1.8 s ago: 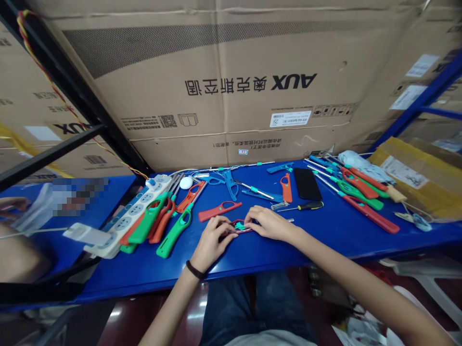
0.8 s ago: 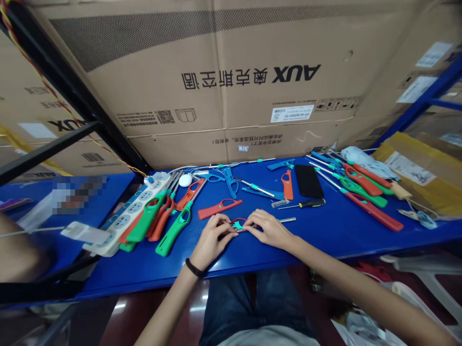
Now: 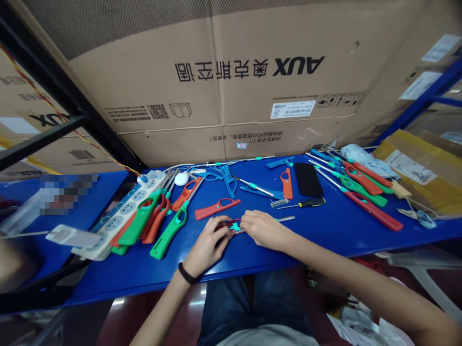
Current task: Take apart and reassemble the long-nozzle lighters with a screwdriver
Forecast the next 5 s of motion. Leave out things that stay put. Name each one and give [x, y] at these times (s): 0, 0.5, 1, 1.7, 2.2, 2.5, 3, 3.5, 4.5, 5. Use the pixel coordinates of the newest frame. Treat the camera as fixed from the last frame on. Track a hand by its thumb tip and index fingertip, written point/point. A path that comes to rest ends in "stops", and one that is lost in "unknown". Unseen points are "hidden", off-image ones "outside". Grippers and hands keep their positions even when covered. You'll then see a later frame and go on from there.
red lighter casing half: [217, 208] [217, 208] [217, 208] [219, 210] [216, 204] [217, 210] [223, 232] [226, 233] [230, 231] [226, 221]
left hand: [231, 236]/[235, 238] [229, 238]/[237, 236] [227, 243]/[237, 238] [214, 215]/[212, 210] [213, 211]/[211, 206] [215, 220]/[217, 204] [221, 242]/[226, 228] [217, 241]/[220, 225] [217, 238]/[223, 224] [219, 226]/[222, 214]
right hand: [246, 231]/[243, 233] [249, 235]/[237, 227] [251, 237]/[237, 229] [308, 250]/[296, 243] [297, 253]/[283, 246] [278, 234]/[265, 220] [249, 231]/[240, 226] [245, 239]/[239, 231] [251, 236]/[247, 231] [245, 228]/[242, 222]

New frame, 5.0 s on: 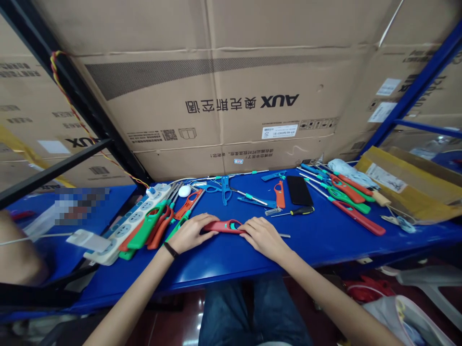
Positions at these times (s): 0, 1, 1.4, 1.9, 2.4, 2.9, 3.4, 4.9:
red long-nozzle lighter body: [240, 230] [240, 231] [241, 231] [241, 231] [241, 232] [241, 232] [242, 233] [245, 239]
red lighter casing half: [224, 227] [225, 226] [225, 227] [225, 227] [226, 228] [226, 229] [227, 231] [234, 240]
left hand: [217, 232]/[221, 221] [218, 232]/[222, 220] [217, 232]/[221, 220] [217, 232]/[222, 220] [217, 233]/[222, 221] [216, 235]/[222, 224] [218, 236]/[224, 224] [227, 250]/[222, 245]
right hand: [241, 234]/[238, 229] [242, 232]/[238, 230] [241, 235]/[238, 233] [242, 233]/[240, 232] [241, 234]/[239, 233] [242, 234]/[239, 233] [244, 235]/[240, 235] [247, 243]/[244, 233]

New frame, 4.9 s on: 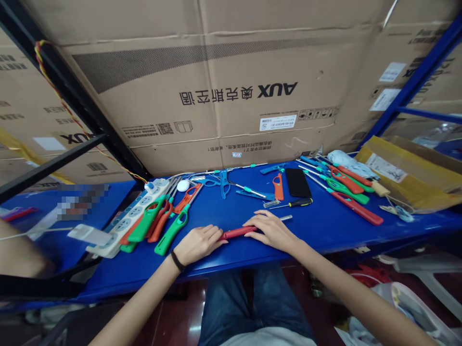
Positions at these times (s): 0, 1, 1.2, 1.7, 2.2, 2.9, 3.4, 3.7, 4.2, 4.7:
red long-nozzle lighter body: [244, 232] [250, 241] [250, 240] [247, 219] [253, 220] [250, 222] stops
red lighter casing half: [232, 233] [235, 244] [239, 244] [237, 232] [244, 230] [240, 232] stops
left hand: [226, 242]/[221, 237] [233, 254]/[220, 252] [243, 250]/[232, 247] [246, 229]/[239, 233] [255, 230]/[252, 220] [253, 232]/[249, 226] [250, 228]/[252, 218] [251, 228]/[253, 219] [252, 229]/[255, 223] [252, 231]/[254, 223]
right hand: [246, 235]/[242, 226] [254, 245]/[252, 240] [250, 246]/[251, 240] [260, 198]/[261, 191] [265, 203]/[262, 196] [264, 206]/[267, 199] [264, 206]/[269, 199] [263, 207]/[269, 200] [264, 208]/[270, 202] [263, 209]/[267, 203]

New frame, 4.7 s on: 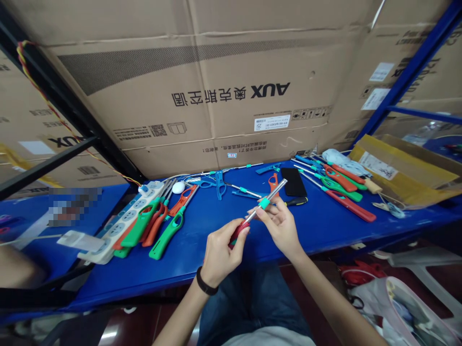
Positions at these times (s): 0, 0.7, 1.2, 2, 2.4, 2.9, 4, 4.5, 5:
red long-nozzle lighter body: [243, 224] [236, 236] [239, 235] [241, 235] [241, 236] [246, 238] [250, 248] [243, 234] [244, 223]
red lighter casing half: [235, 234] [225, 267] [224, 267] [224, 266] [224, 267] [227, 273] [228, 283] [227, 260] [229, 236]
left hand: [247, 232]/[249, 224] [234, 223]/[245, 236] [234, 223]/[244, 249] [233, 220]/[245, 252] [234, 220]/[248, 253] [244, 224]/[250, 254] [248, 235]/[260, 265] [255, 231]/[249, 244] [232, 238]/[232, 252]
right hand: [257, 209]/[262, 203] [242, 224]/[236, 215] [249, 210]/[245, 202] [252, 207]/[247, 202] [251, 207]/[248, 203] [255, 212]/[256, 204] [264, 226]/[265, 219] [243, 227]/[243, 228] [250, 208]/[251, 213]

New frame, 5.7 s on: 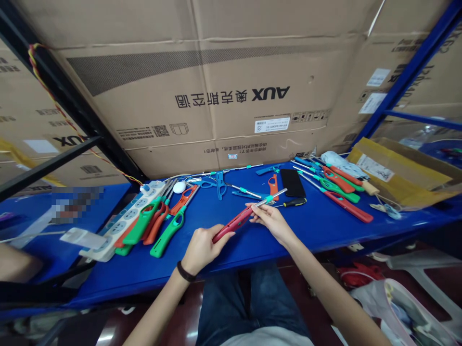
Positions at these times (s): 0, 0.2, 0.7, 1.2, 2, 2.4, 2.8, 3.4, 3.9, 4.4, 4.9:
red long-nozzle lighter body: [245, 213] [245, 213] [242, 226] [244, 229] [241, 226] [241, 226] [240, 226] [241, 226] [242, 226] [242, 227] [239, 228]
left hand: [234, 234]/[228, 238] [229, 234]/[225, 231] [218, 235]/[226, 223] [233, 234]/[237, 230] [231, 229]/[233, 227] [230, 229]/[233, 227] [230, 229]/[233, 227] [232, 232]/[235, 229] [234, 230]/[236, 226] [231, 235]/[238, 228] [231, 237]/[238, 229]
right hand: [252, 206]/[246, 204] [252, 209]/[249, 218] [250, 227]/[244, 224] [252, 229]/[247, 227] [252, 225]/[249, 223] [253, 225]/[248, 224] [253, 223]/[247, 223] [253, 224]/[247, 223] [252, 224]/[248, 222] [251, 225]/[247, 224] [244, 232]/[236, 227]

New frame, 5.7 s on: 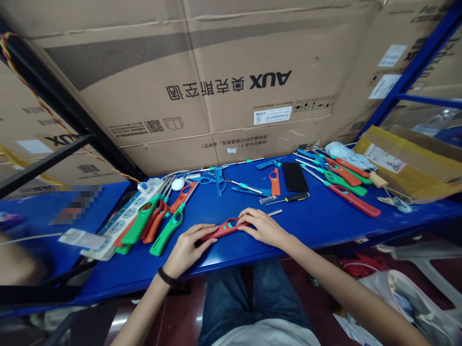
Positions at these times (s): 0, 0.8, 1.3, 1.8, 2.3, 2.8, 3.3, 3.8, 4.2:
red long-nozzle lighter body: [236, 225] [235, 225] [235, 223] [235, 222] [239, 220] [242, 225] [246, 226] [248, 226] [250, 224]
red lighter casing half: [219, 230] [218, 230] [222, 228] [223, 226] [224, 225] [229, 227] [231, 231] [233, 230] [234, 226]
left hand: [215, 240]/[219, 228] [215, 238]/[217, 228] [213, 239]/[219, 227] [213, 235]/[219, 226] [213, 237]/[215, 224] [217, 235]/[218, 226] [227, 240]/[229, 226] [217, 238]/[220, 227] [224, 234]/[228, 220]
right hand: [239, 228]/[237, 226] [238, 228]/[235, 227] [238, 230]/[234, 222] [240, 223]/[233, 219] [243, 223]/[238, 218] [243, 229]/[241, 224] [251, 229]/[247, 224] [257, 229]/[250, 224] [250, 219]/[250, 217]

